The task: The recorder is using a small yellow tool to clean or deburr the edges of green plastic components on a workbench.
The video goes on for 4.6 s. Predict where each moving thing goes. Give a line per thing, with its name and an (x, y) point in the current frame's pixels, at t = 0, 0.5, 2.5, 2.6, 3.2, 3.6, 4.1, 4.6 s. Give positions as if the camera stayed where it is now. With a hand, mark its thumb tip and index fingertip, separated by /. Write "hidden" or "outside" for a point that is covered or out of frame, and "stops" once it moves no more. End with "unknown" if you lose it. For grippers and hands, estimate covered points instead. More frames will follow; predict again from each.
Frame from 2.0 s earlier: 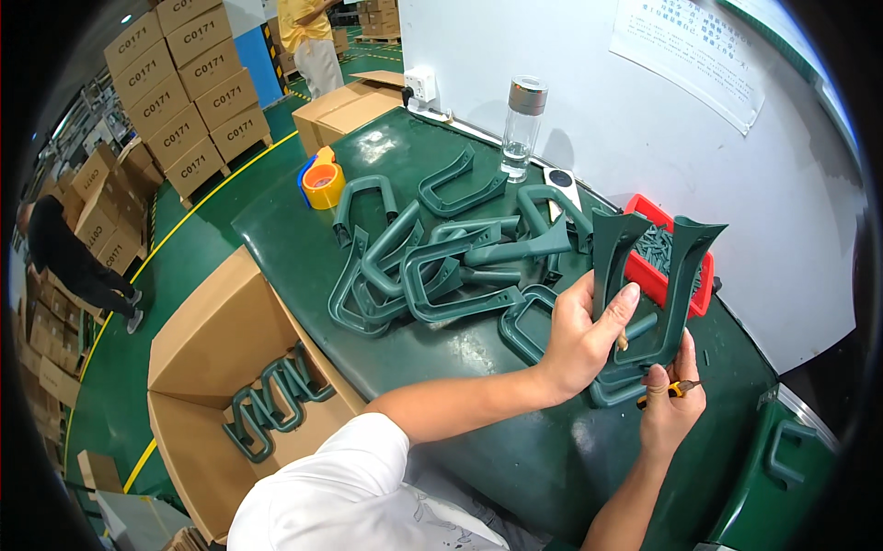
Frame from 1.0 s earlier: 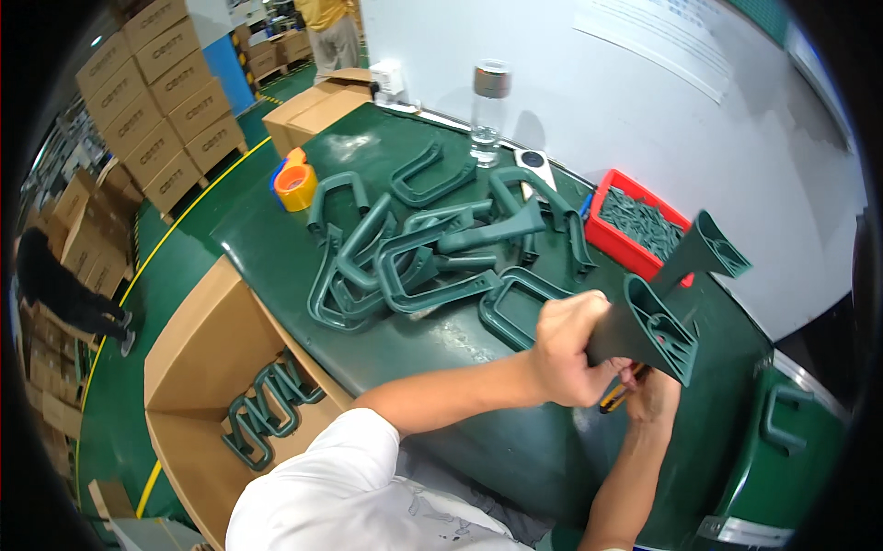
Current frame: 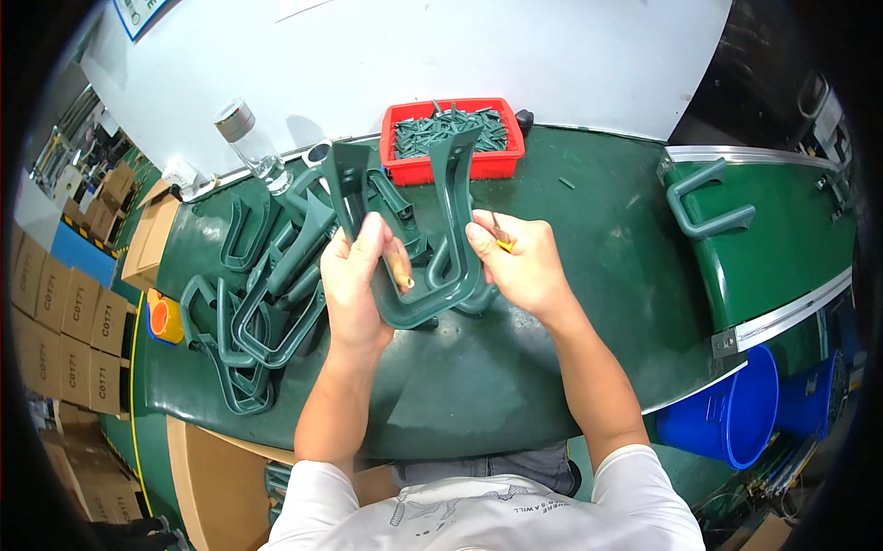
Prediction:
green U-shaped plastic handle: (428, 304) (372, 348) (213, 205) (208, 210) (318, 184) (328, 172) (372, 178) (364, 182)
yellow utility knife: (504, 241) (483, 282) (515, 260) (512, 262) (524, 275) stops
small wooden-handled deburring tool: (397, 266) (377, 198) (405, 227) (400, 228) hidden hidden hidden hidden
left hand: (364, 219)/(383, 235) (408, 236)/(390, 201) (413, 282)/(394, 236) (412, 282)/(391, 235) (449, 288)/(436, 248) (452, 282)/(435, 242) (462, 289)/(450, 252) (462, 286)/(447, 252)
right hand: (471, 227)/(472, 232) (434, 280)/(432, 264) (467, 260)/(470, 256) (466, 261)/(468, 257) (478, 263)/(480, 269) (479, 264)/(480, 270) (478, 252)/(479, 257) (482, 255)/(483, 261)

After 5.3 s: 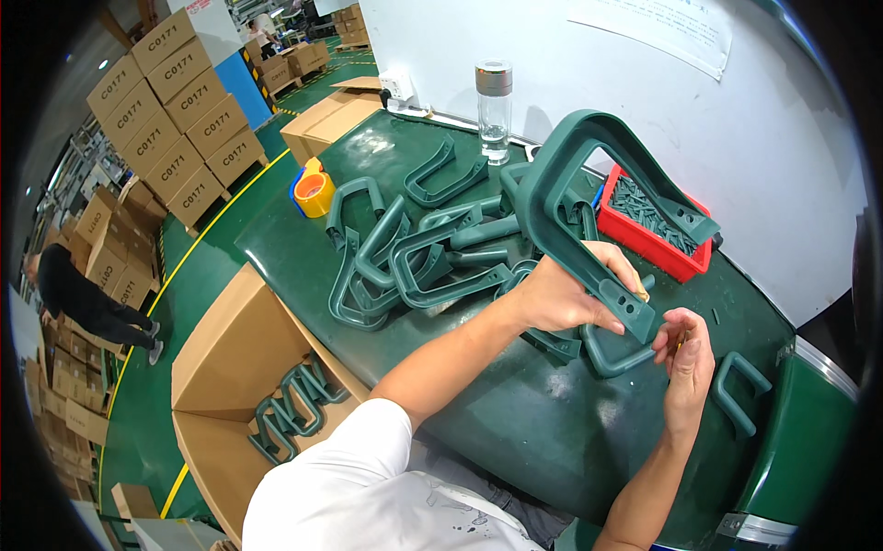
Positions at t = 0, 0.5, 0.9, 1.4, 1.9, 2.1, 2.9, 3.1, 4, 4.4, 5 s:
green U-shaped plastic handle: (552, 168) (513, 147) (518, 150) (545, 161) (552, 159) (551, 159) (591, 177) (591, 180) (612, 193) (613, 191) (605, 188)
yellow utility knife: (669, 364) (661, 364) (655, 366) (666, 359) (681, 348) (687, 344) (708, 327) (709, 335) (712, 377) stops
small wooden-handled deburring tool: (640, 293) (623, 275) (624, 281) (633, 298) (634, 298) (634, 300) (648, 326) (647, 331) (637, 346) stops
left hand: (623, 340)/(631, 291) (598, 334)/(614, 279) (599, 338)/(612, 284) (607, 359)/(626, 308) (608, 352)/(623, 300) (608, 353)/(624, 301) (615, 378)/(636, 322) (614, 381)/(635, 325) (595, 392)/(630, 337) stops
right hand: (699, 334)/(665, 320) (635, 352)/(638, 353) (628, 352)/(633, 354) (643, 335)/(644, 337) (655, 341)/(632, 372) (644, 348)/(629, 382) (702, 318)/(703, 312) (702, 317)/(704, 311) (742, 323)/(710, 335) (733, 327)/(703, 351) (731, 326)/(702, 350)

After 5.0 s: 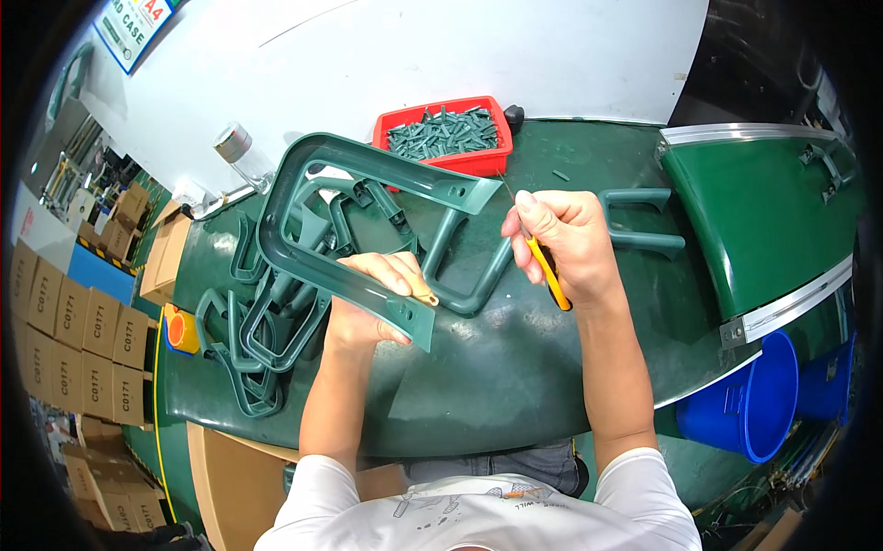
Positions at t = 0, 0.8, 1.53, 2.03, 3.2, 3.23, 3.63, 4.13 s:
green U-shaped plastic handle: (279, 198) (250, 249) (205, 295) (206, 523) (290, 543) (289, 536) (334, 477) (339, 490)
yellow utility knife: (541, 260) (540, 271) (546, 259) (549, 253) (539, 326) (541, 328) (538, 337) (532, 333)
small wooden-handled deburring tool: (418, 288) (326, 260) hidden hidden hidden hidden hidden hidden
left hand: (409, 355)/(405, 290) (290, 297)/(305, 257) (326, 356)/(320, 315) (263, 518)/(264, 528) (368, 534)/(366, 540) (370, 532)/(368, 536) (388, 490)/(386, 487) (356, 513)/(348, 514)
right hand: (522, 192)/(511, 238) (541, 209)/(519, 245) (467, 261)/(467, 271) (533, 197)/(517, 206) (511, 278)/(510, 289) (511, 279)/(510, 291) (510, 291)/(511, 304) (499, 288)/(502, 301)

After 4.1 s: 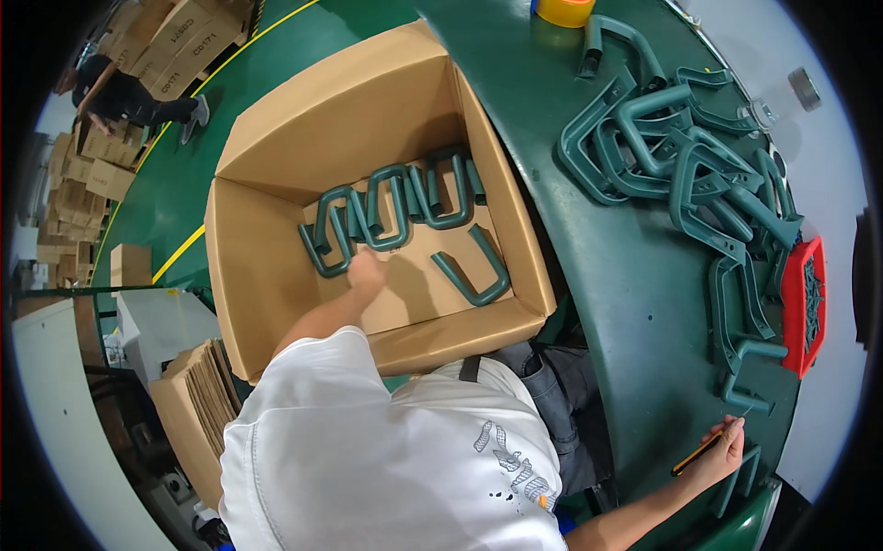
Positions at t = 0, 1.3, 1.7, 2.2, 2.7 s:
yellow utility knife: (704, 448) (677, 423) stops
green U-shaped plastic handle: (741, 477) (741, 477) (772, 405) (801, 363) (732, 157)
left hand: (383, 265)/(374, 254) (368, 152)/(369, 135) (407, 161)/(412, 149) (418, 185)/(424, 182) (410, 193)/(416, 192)
right hand: (741, 419)/(725, 417) (730, 443)/(747, 450) (747, 400)/(758, 392) (765, 379)/(779, 382) (752, 220)/(760, 193)

